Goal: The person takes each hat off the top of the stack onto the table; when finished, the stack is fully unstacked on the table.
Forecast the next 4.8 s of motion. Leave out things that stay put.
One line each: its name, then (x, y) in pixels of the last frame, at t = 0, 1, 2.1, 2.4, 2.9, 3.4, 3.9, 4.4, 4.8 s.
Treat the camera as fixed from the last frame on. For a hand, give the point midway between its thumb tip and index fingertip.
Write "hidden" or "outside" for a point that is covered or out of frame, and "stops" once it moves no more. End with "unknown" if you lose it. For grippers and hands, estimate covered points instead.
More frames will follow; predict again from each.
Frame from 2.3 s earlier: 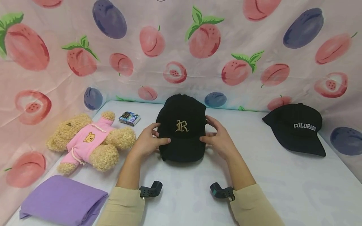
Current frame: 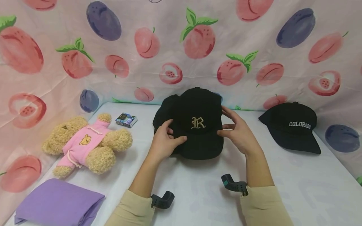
black cap with gold R: (197, 124) (206, 125) (213, 124) (216, 123) (224, 124) (227, 126) (230, 126) (235, 128) (238, 127)
left hand: (180, 128) (188, 130) (196, 128) (198, 126) (205, 127) (210, 127) (213, 128) (218, 130) (221, 130)
right hand: (220, 118) (228, 118) (237, 119) (238, 118) (245, 121) (249, 122) (251, 123) (255, 125) (259, 125)

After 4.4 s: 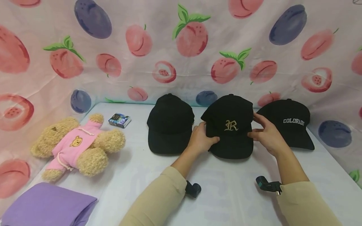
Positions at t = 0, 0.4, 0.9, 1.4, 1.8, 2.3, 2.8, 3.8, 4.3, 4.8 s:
black cap with gold R: (230, 126) (233, 125) (236, 125) (237, 125) (239, 123) (241, 123) (243, 121) (247, 119) stops
left hand: (213, 128) (216, 128) (219, 127) (221, 127) (222, 127) (223, 127) (226, 128) (226, 131) (225, 133) (223, 133)
right hand: (250, 122) (253, 122) (252, 122) (249, 123) (250, 120) (252, 121) (255, 120) (259, 117) (260, 116) (260, 113)

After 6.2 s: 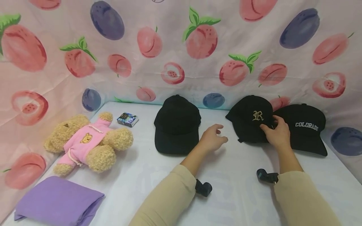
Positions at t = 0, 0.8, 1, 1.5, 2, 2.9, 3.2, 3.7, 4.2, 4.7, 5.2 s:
left hand: (225, 132) (220, 130) (219, 131) (215, 130) (211, 130) (202, 127) (200, 125) (187, 120) (173, 117) (165, 120) (162, 126)
right hand: (269, 119) (263, 118) (261, 117) (248, 117) (234, 117) (216, 116) (211, 116) (202, 119) (200, 121) (199, 123) (196, 125)

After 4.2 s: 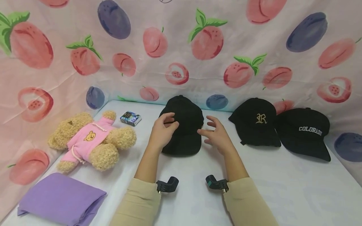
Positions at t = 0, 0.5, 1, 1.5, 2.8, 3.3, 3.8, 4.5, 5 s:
plain black cap: (181, 125) (181, 125) (180, 126) (180, 126) (181, 124) (184, 121) (187, 119) (194, 118) (204, 118)
left hand: (177, 118) (168, 120) (165, 126) (165, 127) (167, 126) (169, 123) (172, 121) (179, 120) (189, 121)
right hand: (203, 123) (202, 124) (199, 126) (199, 126) (199, 125) (202, 122) (205, 120) (214, 118) (222, 119)

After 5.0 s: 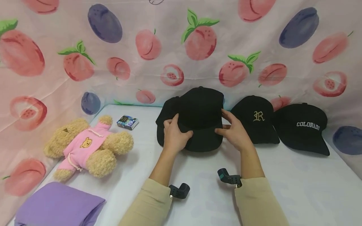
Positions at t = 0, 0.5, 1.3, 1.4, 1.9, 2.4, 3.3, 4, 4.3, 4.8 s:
plain black cap: (200, 119) (204, 118) (213, 118) (214, 118) (218, 119) (212, 118) stops
left hand: (185, 122) (190, 120) (198, 120) (200, 120) (205, 123) (201, 122) (203, 126) (205, 127) stops
right hand: (219, 119) (223, 119) (231, 120) (232, 121) (237, 121) (231, 120) (226, 121) stops

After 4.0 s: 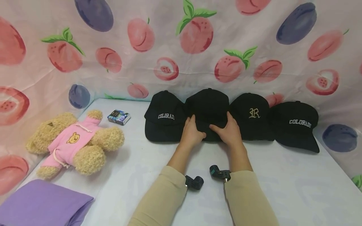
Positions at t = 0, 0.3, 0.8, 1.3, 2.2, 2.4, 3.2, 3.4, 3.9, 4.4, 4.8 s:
left hand: (200, 123) (201, 123) (202, 122) (202, 122) (191, 113) (183, 111) (157, 122) (156, 123) (153, 126) (151, 129) (151, 129)
right hand: (221, 118) (222, 118) (222, 117) (224, 115) (211, 105) (205, 105) (184, 119) (183, 120) (184, 120) (183, 121) (182, 123)

